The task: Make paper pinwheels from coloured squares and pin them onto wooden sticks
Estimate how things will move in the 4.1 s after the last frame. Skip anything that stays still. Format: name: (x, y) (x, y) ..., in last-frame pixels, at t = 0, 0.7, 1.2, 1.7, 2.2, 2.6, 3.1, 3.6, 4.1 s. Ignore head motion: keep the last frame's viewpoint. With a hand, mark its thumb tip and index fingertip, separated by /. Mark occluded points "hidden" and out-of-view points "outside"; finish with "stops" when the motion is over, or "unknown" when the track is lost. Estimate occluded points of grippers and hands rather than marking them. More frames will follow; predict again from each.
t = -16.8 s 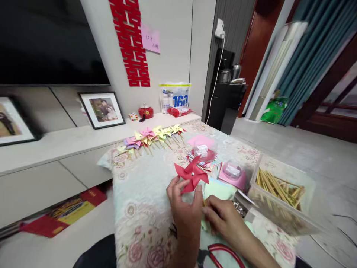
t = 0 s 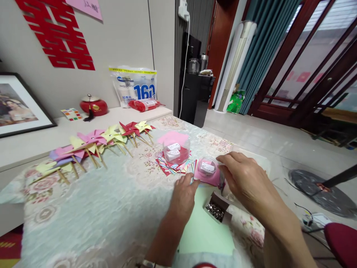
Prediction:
pink paper square: (207, 176) (207, 176) (207, 176) (204, 171) (181, 172) (172, 171) (170, 185) (172, 177) (175, 181)
small clear plastic container: (208, 167) (206, 165) (208, 163) (216, 152) (206, 163) (207, 177) stops
left hand: (190, 188)/(201, 181) (194, 186)/(202, 181) (192, 187)/(201, 179) (187, 184)/(196, 171) (168, 180)/(177, 163) (168, 170)/(165, 157) (160, 176)/(164, 163) (170, 189)/(171, 172) (175, 189)/(173, 180)
right hand: (223, 167)/(217, 167) (209, 175)/(205, 178) (209, 174)/(207, 178) (221, 163)/(214, 164) (211, 174)/(210, 182) (201, 167)/(192, 163) (181, 178)/(185, 152) (181, 177)/(181, 158) (178, 183)/(178, 172)

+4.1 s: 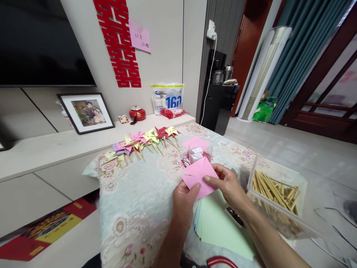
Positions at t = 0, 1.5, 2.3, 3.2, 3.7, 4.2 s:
pink paper square: (200, 177) (200, 183) (206, 188) (198, 181) (181, 176) (156, 246)
red-handled scissors: (211, 263) (211, 263) (211, 263) (211, 263) outside outside
left hand: (201, 182)/(199, 175) (204, 183)/(202, 179) (198, 188)/(203, 181) (201, 181)/(198, 179) (184, 175)/(180, 180) (167, 222)/(159, 226)
right hand: (204, 177)/(204, 169) (202, 181)/(203, 183) (204, 178)/(202, 173) (206, 177)/(203, 169) unknown

